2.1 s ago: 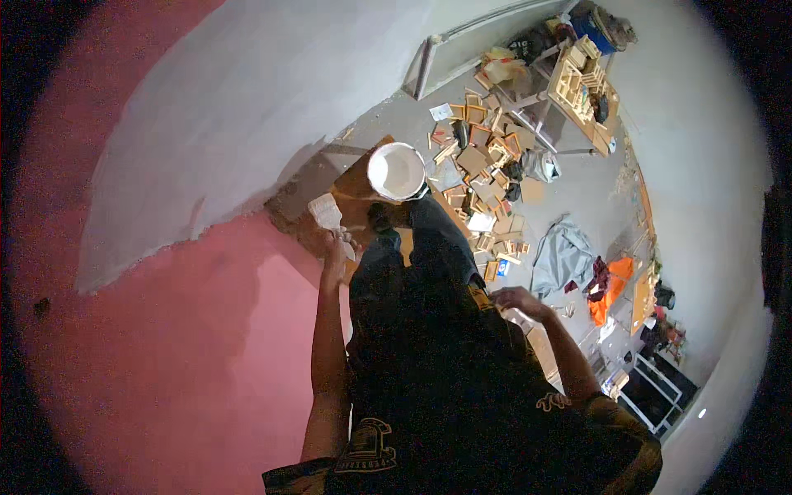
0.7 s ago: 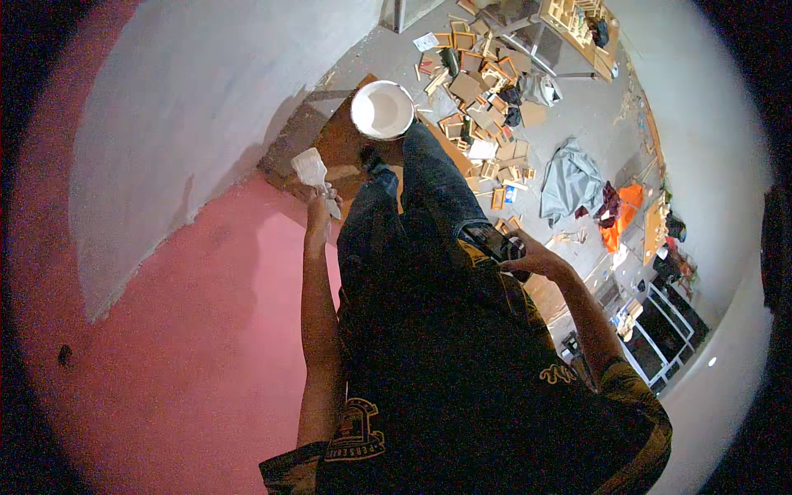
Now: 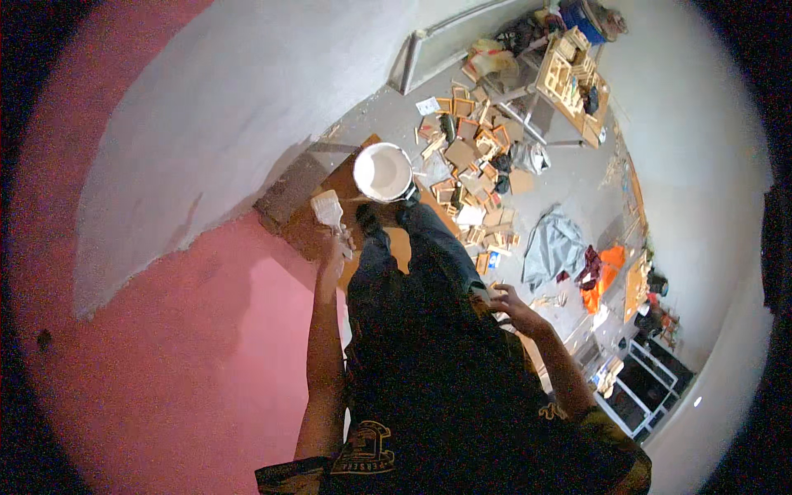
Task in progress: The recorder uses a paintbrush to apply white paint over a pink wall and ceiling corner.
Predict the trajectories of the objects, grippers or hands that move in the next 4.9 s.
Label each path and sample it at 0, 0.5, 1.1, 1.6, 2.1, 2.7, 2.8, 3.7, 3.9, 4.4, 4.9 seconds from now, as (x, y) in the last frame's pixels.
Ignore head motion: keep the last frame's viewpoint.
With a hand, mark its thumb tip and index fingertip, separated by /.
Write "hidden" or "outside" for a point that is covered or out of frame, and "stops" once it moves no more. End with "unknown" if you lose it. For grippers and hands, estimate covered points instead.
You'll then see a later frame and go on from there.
paintbrush: (332, 217) (347, 203) (393, 180) (386, 179) (400, 182) (395, 142) (400, 113) outside outside outside (168, 76)
left hand: (333, 226)/(339, 227) (352, 213)/(360, 215) (405, 201)/(409, 199) (400, 208)/(401, 206) (354, 175)/(355, 171) unknown
right hand: (491, 302)/(492, 291) (491, 275)/(491, 277) (405, 193)/(405, 200) (389, 187)/(392, 186) (408, 189)/(409, 187) (402, 154)/(400, 158) (400, 125)/(400, 129) outside outside outside (209, 81)/(195, 71)

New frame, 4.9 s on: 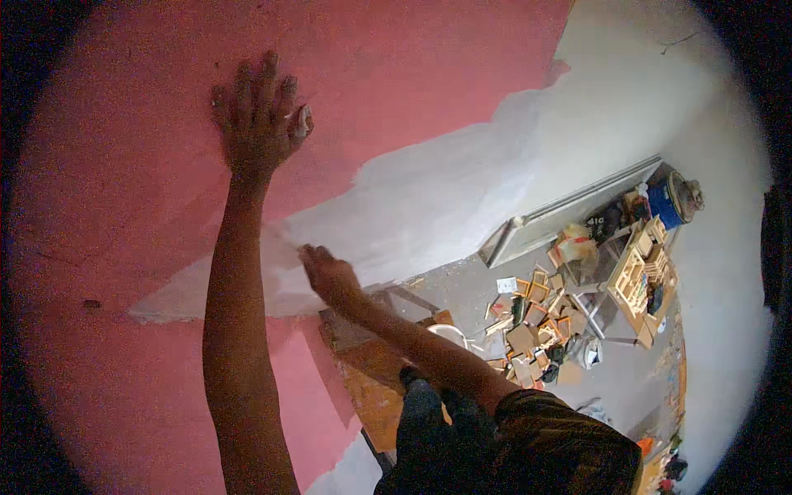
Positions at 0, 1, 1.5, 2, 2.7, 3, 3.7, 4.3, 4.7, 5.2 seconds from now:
paintbrush: (290, 239) (404, 205) (524, 159) (358, 302) (341, 209) (350, 242) (382, 193) (298, 241) (417, 205) (377, 219)
left hand: (302, 104)/(290, 77) (297, 103)/(284, 77) (302, 102)/(291, 69) (305, 102)/(293, 66) (279, 105)/(285, 50) (247, 93)/(249, 47) (259, 89)/(254, 43) (284, 103)/(268, 47) (301, 96)/(298, 53) (298, 119)/(294, 73)
right hand: (322, 264)/(312, 247) (421, 226)/(421, 225) (523, 175)/(523, 177) (376, 320)/(375, 312) (331, 244)/(339, 238) (354, 271)/(355, 264) (397, 222)/(390, 214) (322, 265)/(323, 260) (411, 234)/(411, 229) (386, 245)/(386, 248)

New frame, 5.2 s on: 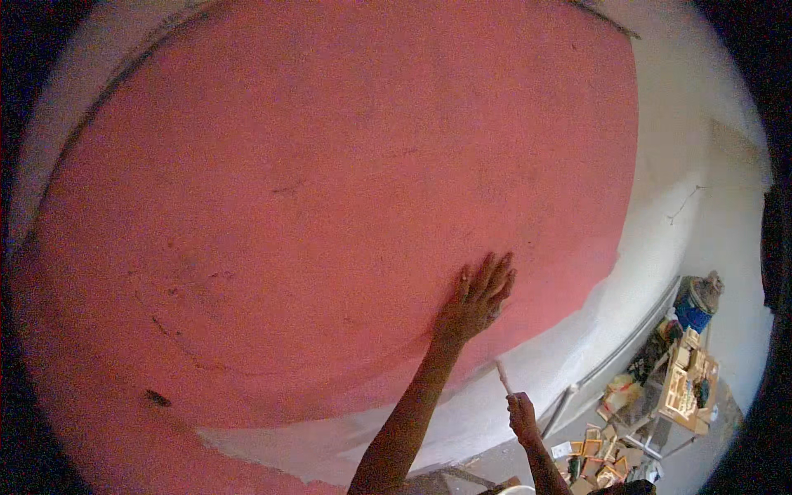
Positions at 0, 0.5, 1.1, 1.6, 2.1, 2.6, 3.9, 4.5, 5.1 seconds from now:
paintbrush: (505, 380) (507, 364) (442, 388) (496, 370) (489, 366) (499, 364) hidden (579, 332) (416, 409)
left hand: (501, 299)/(513, 269) (496, 280)/(505, 252) (505, 274)/(515, 242) (510, 277)/(520, 246) (494, 276)/(505, 247) (502, 281)/(511, 250) (504, 282)/(512, 251) (499, 280)/(505, 249) (505, 277)/(512, 250)
right hand: (513, 397)/(510, 401) (520, 383)/(514, 384) (456, 406)/(450, 398) (499, 393)/(497, 387) (495, 375)/(486, 381) (494, 384)/(491, 380) (414, 430)/(418, 415) (575, 337)/(566, 345) (421, 422)/(422, 411)

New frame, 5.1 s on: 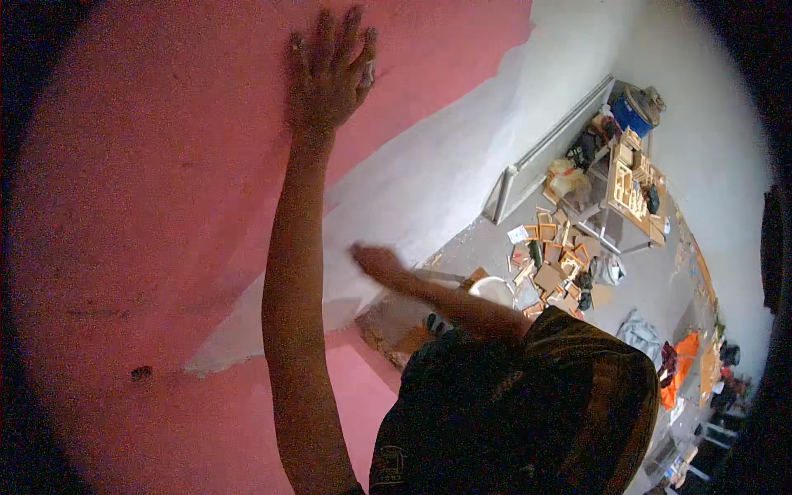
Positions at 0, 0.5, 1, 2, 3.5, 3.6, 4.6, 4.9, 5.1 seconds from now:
paintbrush: (343, 245) (561, 184) (578, 342) (488, 306) (305, 230) (293, 244) (397, 205) (316, 271) (297, 307)
left hand: (373, 63)/(371, 28) (359, 67)/(358, 32) (396, 289)/(379, 283) (484, 340)/(480, 343) (170, 135)/(154, 119) (166, 131)/(147, 119) (171, 126)/(153, 112) (166, 125)/(147, 112) (173, 130)/(156, 114)
right hand: (355, 257)/(351, 245) (557, 193)/(562, 193) (577, 348)/(578, 336) (490, 309)/(495, 307) (331, 254)/(328, 231) (310, 274)/(305, 252) (406, 223)/(406, 216) (333, 287)/(332, 277) (321, 319)/(315, 306)

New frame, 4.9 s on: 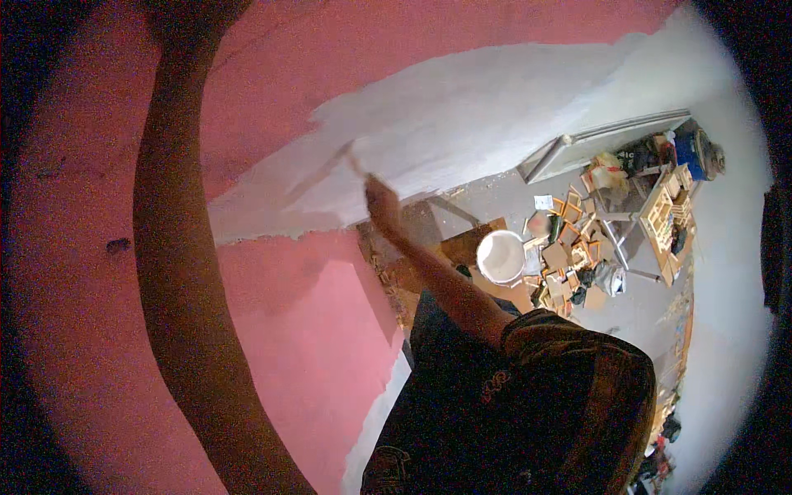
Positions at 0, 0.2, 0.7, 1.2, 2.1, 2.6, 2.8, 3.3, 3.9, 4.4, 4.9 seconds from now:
paintbrush: (356, 163) (324, 198) (454, 104) (316, 146) (275, 170) (412, 118) (439, 121) (526, 136) (450, 124) (378, 120) (340, 136)
right hand: (369, 186)/(372, 175) (346, 218)/(345, 201) (456, 134)/(461, 122) (345, 178)/(340, 160) (303, 195)/(301, 179) (409, 158)/(415, 145) (268, 243)/(261, 227) (511, 159)/(513, 160) (265, 230)/(257, 216) (379, 166)/(384, 157) (371, 165)/(372, 159)

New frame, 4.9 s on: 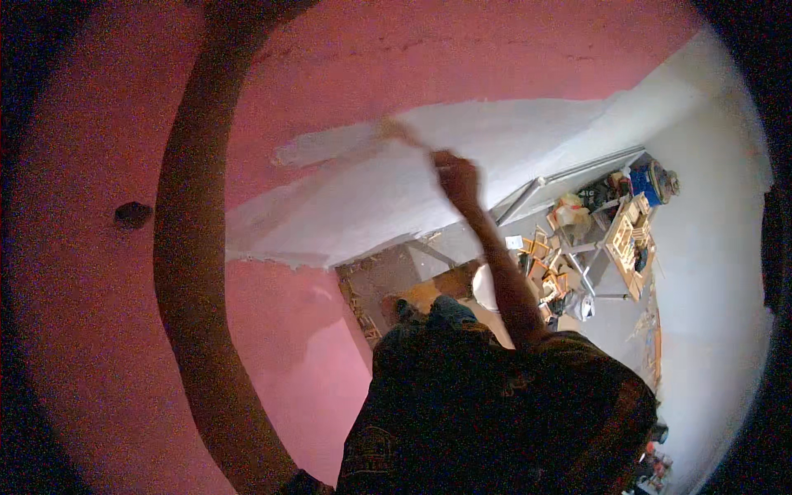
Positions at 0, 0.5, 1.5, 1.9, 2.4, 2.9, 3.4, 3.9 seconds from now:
paintbrush: (407, 136) (444, 133) (346, 169) (364, 166) (520, 262) (588, 312) (592, 320) hidden
left hand: outside outside outside outside (339, 25)/outside (465, 332)/(452, 326) (536, 343)/(531, 336) (538, 324)/(533, 316)
right hand: (434, 166)/(433, 162) (452, 172)/(453, 169) (373, 210)/(376, 197) (394, 189)/(392, 184) (551, 344)/(554, 340) (575, 329)/(574, 332) (580, 328)/(582, 324) (593, 314)/(594, 313)

